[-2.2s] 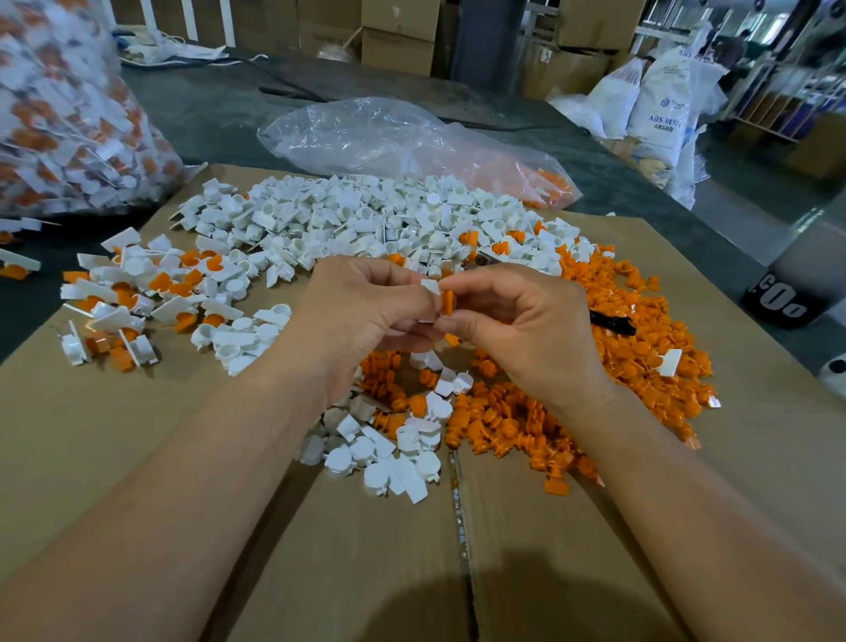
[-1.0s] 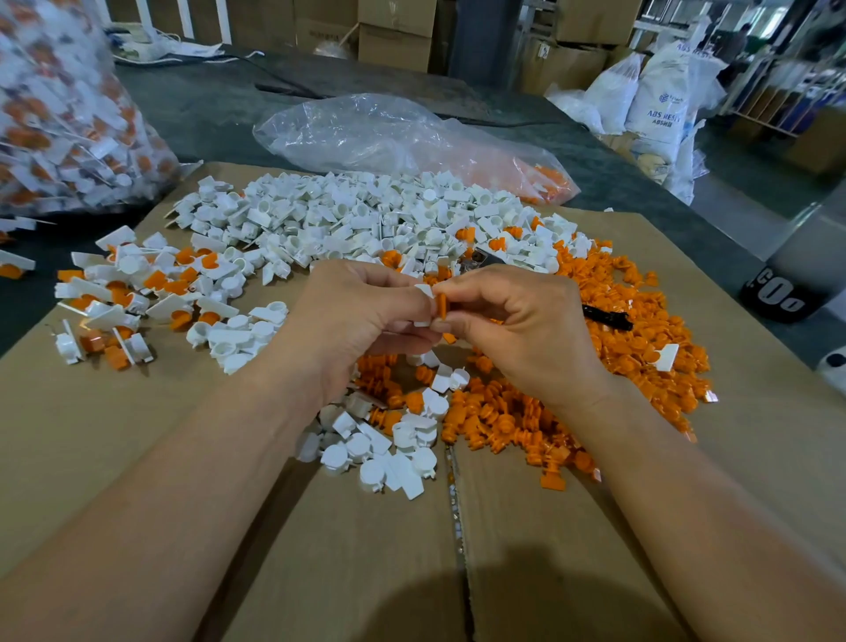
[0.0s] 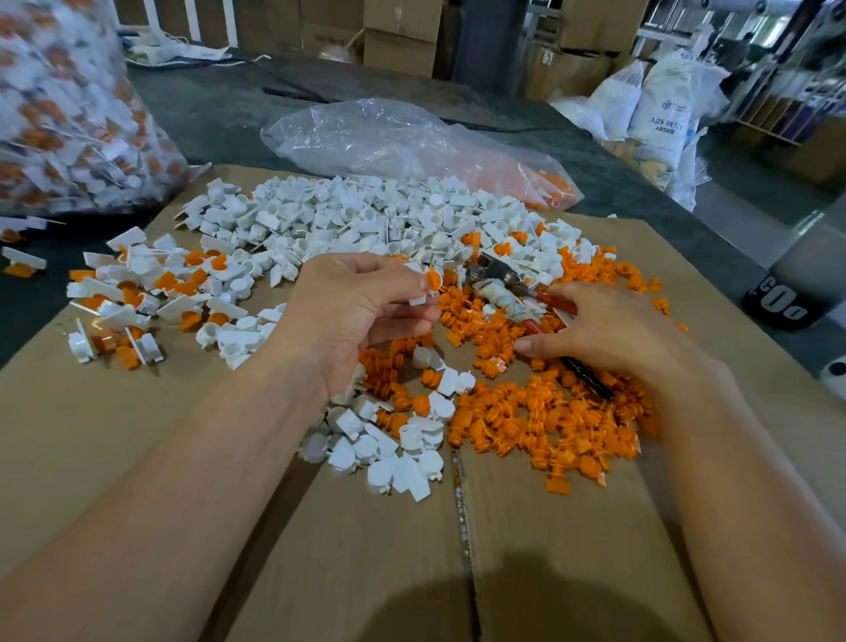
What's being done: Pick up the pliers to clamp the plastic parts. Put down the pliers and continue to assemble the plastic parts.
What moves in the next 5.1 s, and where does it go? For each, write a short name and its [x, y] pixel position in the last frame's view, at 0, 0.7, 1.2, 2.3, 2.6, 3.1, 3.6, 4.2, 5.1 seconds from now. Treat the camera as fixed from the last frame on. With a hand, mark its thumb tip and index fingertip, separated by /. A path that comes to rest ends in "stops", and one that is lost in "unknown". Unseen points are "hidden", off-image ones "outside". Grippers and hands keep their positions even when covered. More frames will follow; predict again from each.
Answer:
pliers with cloth-wrapped handle: [521, 312] [544, 254] [494, 280] [472, 304] [466, 305] [462, 306] [493, 281] [501, 306] [499, 313]
white plastic part: [416, 274] [383, 245] [375, 238] [372, 259] [371, 262] [372, 264] [390, 276] [407, 291] [407, 284]
orange plastic part: [434, 279] [407, 247] [403, 237] [396, 259] [394, 262] [390, 263] [397, 260] [412, 276] [408, 270]
left hand: [429, 291]/[428, 288] [410, 254]/[411, 252] [410, 244]/[405, 228] [400, 265]/[401, 250] [398, 268]/[399, 252] [396, 270]/[397, 251] [401, 275]/[403, 246] [405, 280]/[428, 275] [410, 267]/[423, 269]
right hand: [509, 340]/[542, 288] [532, 268]/[536, 263] [473, 297]/[485, 265] [455, 327]/[469, 313] [459, 331]/[473, 319] [459, 331]/[471, 319] [471, 300]/[502, 301] [476, 322]/[513, 294] [467, 335]/[505, 289]

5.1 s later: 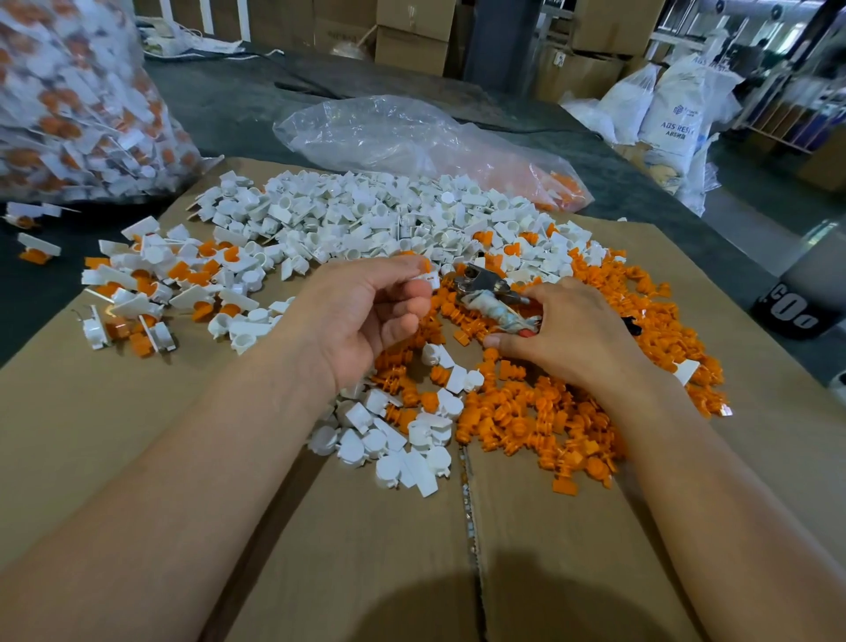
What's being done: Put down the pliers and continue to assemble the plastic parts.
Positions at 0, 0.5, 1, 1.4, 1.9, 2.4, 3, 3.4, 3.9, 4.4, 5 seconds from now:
pliers with cloth-wrapped handle: [509, 312] [509, 313] [509, 313] [509, 316] [629, 326] stops
white plastic part: [427, 278] [198, 227] [64, 301] stops
orange plastic part: [424, 266] [189, 238] [118, 264] [53, 288] stops
white plastic part: [438, 355] [438, 355] [438, 355] [438, 355] [443, 346] [448, 287] [445, 287] [444, 292] [451, 297] [459, 293] [464, 285]
orange plastic part: hidden hidden hidden hidden hidden hidden [484, 291] [478, 302] [477, 287] [472, 303] [474, 297]
left hand: [423, 263]/[435, 266] [233, 201]/[253, 204] [351, 251]/[357, 243] [420, 318]/[423, 305] [445, 345]/[451, 333] [435, 288]/[452, 273] [445, 297]/[447, 291] [446, 303]/[464, 282] [454, 327]/[467, 282] [460, 326]/[471, 293] [462, 313]/[472, 279]
right hand: [476, 333]/[515, 289] [475, 334]/[515, 286] [472, 336]/[514, 280] [468, 337]/[511, 278] [484, 296]/[485, 286] [474, 353]/[451, 341] [486, 295]/[463, 263] [474, 306]/[461, 293] [478, 293]/[476, 270] [468, 301]/[471, 278] [466, 300]/[476, 280]

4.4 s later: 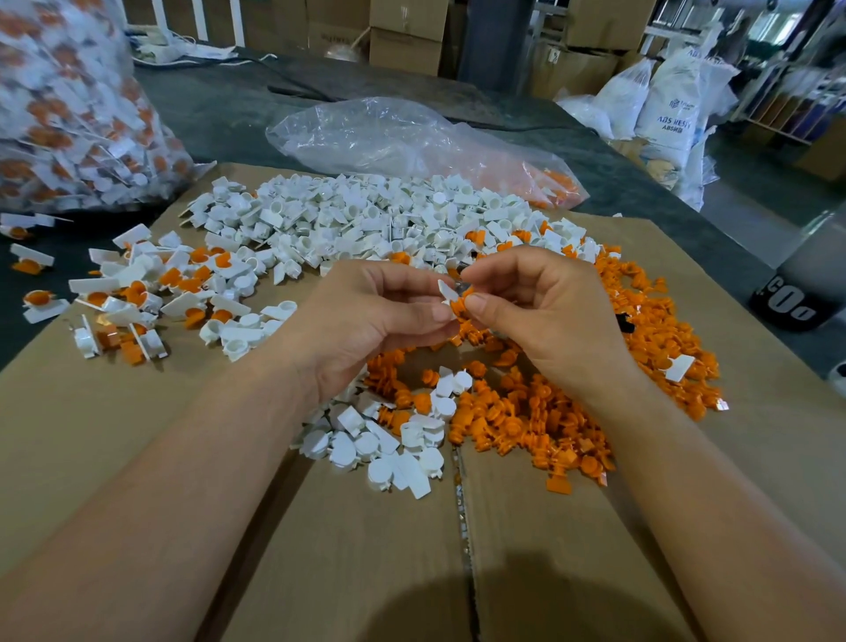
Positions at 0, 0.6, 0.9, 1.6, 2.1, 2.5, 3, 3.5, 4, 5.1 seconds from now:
left hand: [450, 326]/[461, 293] [450, 314]/[461, 279] [455, 324]/[464, 283] [455, 328]/[470, 273] [452, 301]/[445, 287] [454, 310]/[444, 293] [443, 310]/[439, 301] stops
right hand: [458, 301]/[459, 278] [456, 300]/[464, 280] [445, 304]/[449, 289] [448, 310]/[452, 271] [440, 306]/[450, 263] [444, 305]/[457, 249] [442, 308]/[447, 257] [440, 313]/[444, 264] [441, 312]/[445, 254] [443, 310]/[441, 270]

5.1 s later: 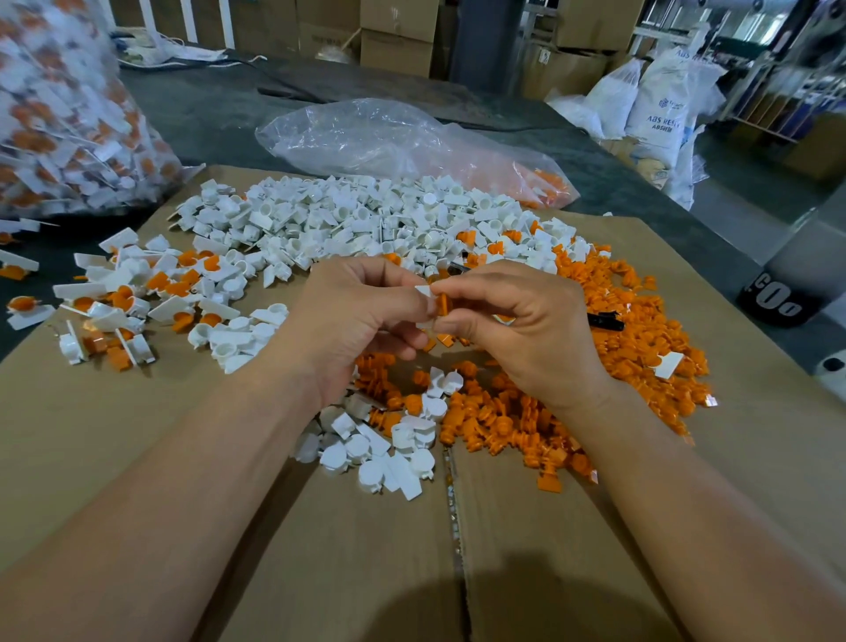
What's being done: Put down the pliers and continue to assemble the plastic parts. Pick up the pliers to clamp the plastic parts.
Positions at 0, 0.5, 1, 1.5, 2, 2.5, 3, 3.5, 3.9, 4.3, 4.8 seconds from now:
pliers with cloth-wrapped handle: [603, 320] [603, 320] [499, 322] [501, 257] [471, 278] [456, 285] [451, 290] [446, 296] [446, 293] [477, 281] [498, 293]
white plastic part: [423, 293] [419, 288] [412, 281] [385, 262] [365, 236] [366, 242] [363, 248] [360, 255] [359, 248] [342, 241] [144, 213]
orange plastic part: [442, 303] [439, 296] [431, 286] [404, 266] [387, 235] [384, 240] [379, 246] [375, 253] [375, 246] [357, 236] [119, 214]
left hand: [435, 311]/[429, 303] [434, 301]/[424, 291] [430, 292]/[417, 282] [403, 275]/[394, 267] [384, 243]/[376, 239] [382, 245]/[377, 243] [378, 252]/[380, 255] [377, 261]/[376, 260] [379, 260]/[375, 256] [362, 240]/[370, 246] [149, 224]/[177, 210]
right hand: [433, 311]/[430, 271] [458, 278]/[469, 226] [489, 365]/[517, 278] [517, 296]/[510, 249] [474, 303]/[476, 251] [470, 323]/[463, 296] [452, 324]/[460, 311] [450, 331]/[457, 316] [448, 327]/[458, 315] [457, 304]/[489, 266] [476, 319]/[521, 279]

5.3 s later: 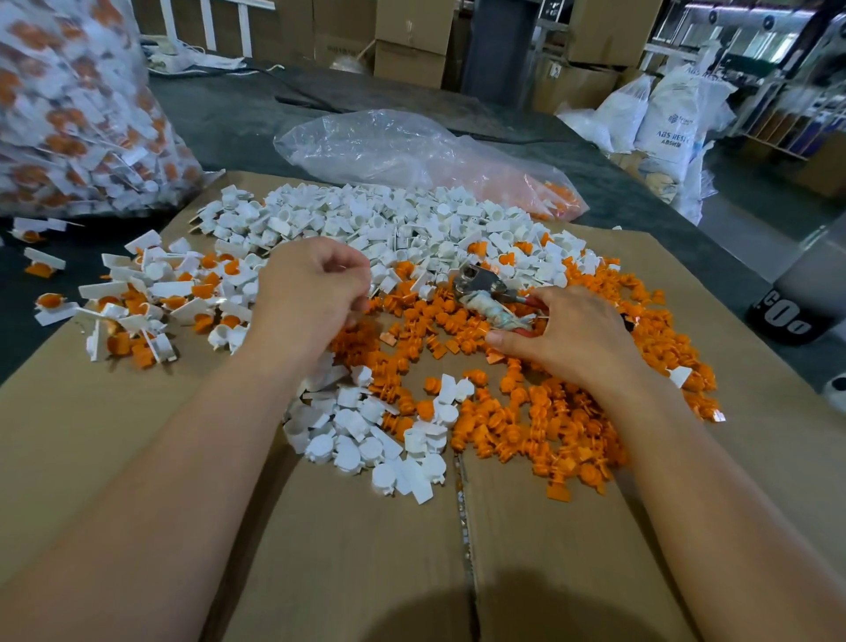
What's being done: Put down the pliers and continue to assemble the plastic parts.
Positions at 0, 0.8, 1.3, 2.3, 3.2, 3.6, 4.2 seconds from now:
pliers with cloth-wrapped handle: [506, 312] [611, 328] stops
white plastic part: [448, 388] [448, 388] [448, 382] [450, 327] [420, 294] [425, 295] [433, 301]
left hand: [362, 272]/[372, 269] [405, 300]/[395, 250] [390, 315]/[403, 293] [455, 349]/[463, 306] [424, 289]/[409, 296] [435, 306]/[440, 281] [450, 322]/[456, 285]
right hand: [480, 332]/[526, 288] [431, 393]/[411, 357] [439, 373]/[420, 361] [451, 320]/[456, 301] [428, 349]/[425, 322] [470, 296]/[454, 278] [456, 302]/[446, 281]

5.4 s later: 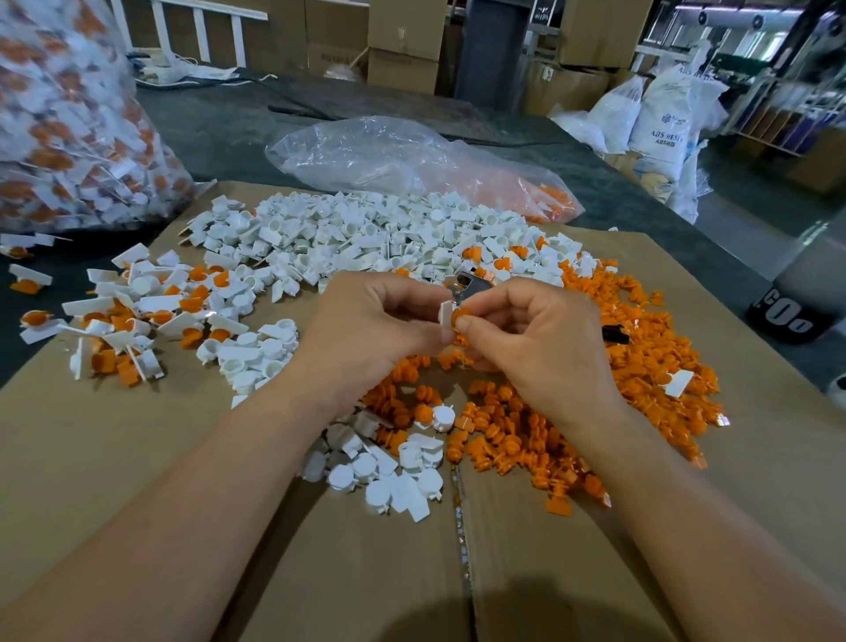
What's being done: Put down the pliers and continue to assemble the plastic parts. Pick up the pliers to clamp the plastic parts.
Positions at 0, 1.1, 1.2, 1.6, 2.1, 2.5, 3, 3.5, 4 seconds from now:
white plastic part: [446, 319] [431, 306] [431, 307] [430, 305] [426, 301] [431, 305] [435, 308] [431, 300] [423, 296]
orange plastic part: [459, 316] [448, 320] [448, 321] [447, 314] [446, 311] [451, 316] [455, 321] [453, 316] [442, 305]
left hand: [456, 337]/[463, 296] [443, 322]/[438, 315] [443, 324]/[439, 315] [442, 321]/[435, 313] [443, 315]/[432, 305] [445, 323]/[438, 311] [451, 327]/[441, 315] [446, 318]/[433, 305] [436, 310]/[427, 294]
right hand: [452, 316]/[453, 313] [439, 326]/[436, 295] [439, 326]/[436, 295] [438, 326]/[438, 287] [434, 326]/[437, 278] [440, 323]/[434, 287] [447, 328]/[442, 293] [443, 334]/[449, 273] [498, 335]/[524, 278]

